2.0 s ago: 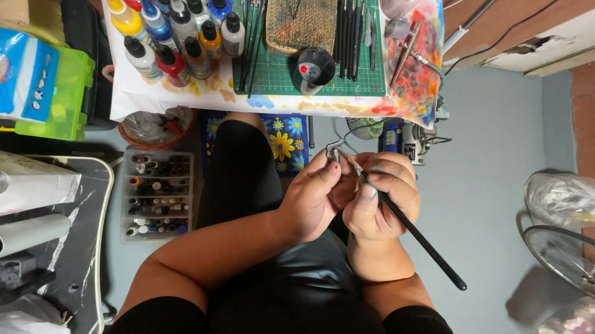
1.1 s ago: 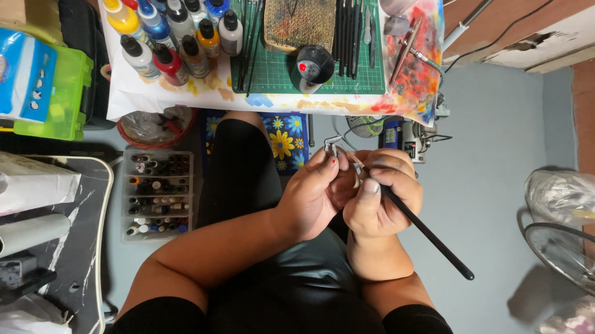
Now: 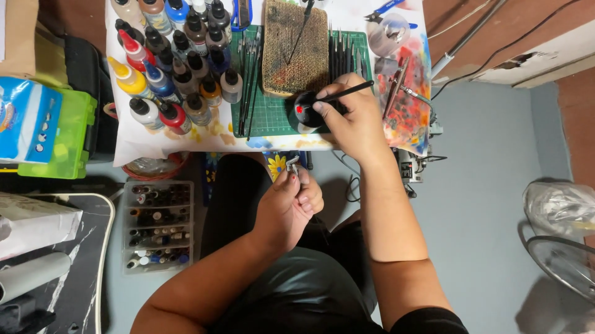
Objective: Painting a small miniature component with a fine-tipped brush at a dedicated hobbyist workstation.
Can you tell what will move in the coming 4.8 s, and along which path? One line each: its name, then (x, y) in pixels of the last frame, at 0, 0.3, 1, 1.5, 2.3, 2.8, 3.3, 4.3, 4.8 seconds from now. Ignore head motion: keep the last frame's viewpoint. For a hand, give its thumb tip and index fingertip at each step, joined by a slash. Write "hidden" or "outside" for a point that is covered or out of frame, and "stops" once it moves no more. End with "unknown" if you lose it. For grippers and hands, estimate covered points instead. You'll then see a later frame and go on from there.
long black fine-tipped paintbrush: (338, 95) (340, 95) (420, 201) (429, 220) (432, 224) (429, 240) (414, 263) (410, 261) (410, 260)
small grey miniature part: (293, 165) (291, 164) (324, 174) (331, 183) (335, 187) stops
left hand: (296, 175)/(304, 181) (296, 174)/(303, 182) (328, 186)/(337, 194) (336, 194)/(346, 198) (337, 197)/(348, 202) (337, 199)/(350, 206) (336, 200)/(346, 210) (336, 197)/(343, 212) (336, 198)/(341, 215)
right hand: (316, 102)/(320, 96) (319, 102)/(324, 95) (392, 199)/(392, 187) (392, 213)/(392, 208) (391, 214)/(391, 211) (393, 225)/(389, 217) (373, 230)/(370, 220) (369, 226)/(365, 218) (368, 225)/(365, 217)

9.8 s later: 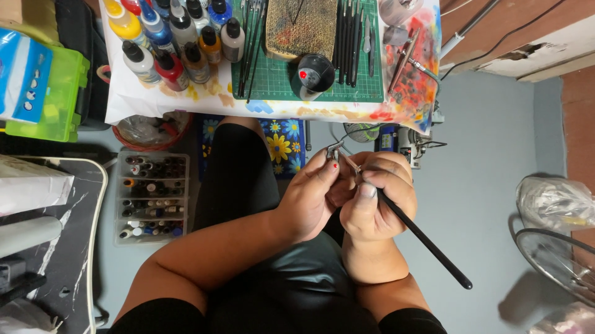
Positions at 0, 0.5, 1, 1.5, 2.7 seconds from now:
long black fine-tipped paintbrush: (407, 221) (410, 223) (417, 216) (428, 192) (372, 184)
small grey miniature part: (333, 151) (333, 151) (332, 146) (331, 147) (388, 105)
left hand: (337, 161)/(346, 175) (336, 162)/(343, 175) (334, 159)/(344, 169) (334, 157)/(341, 168) (386, 120)/(392, 111)
right hand: (366, 184)/(363, 179) (370, 190)/(367, 182) (376, 184)/(371, 178) (401, 177)/(395, 171) (355, 152)/(376, 146)

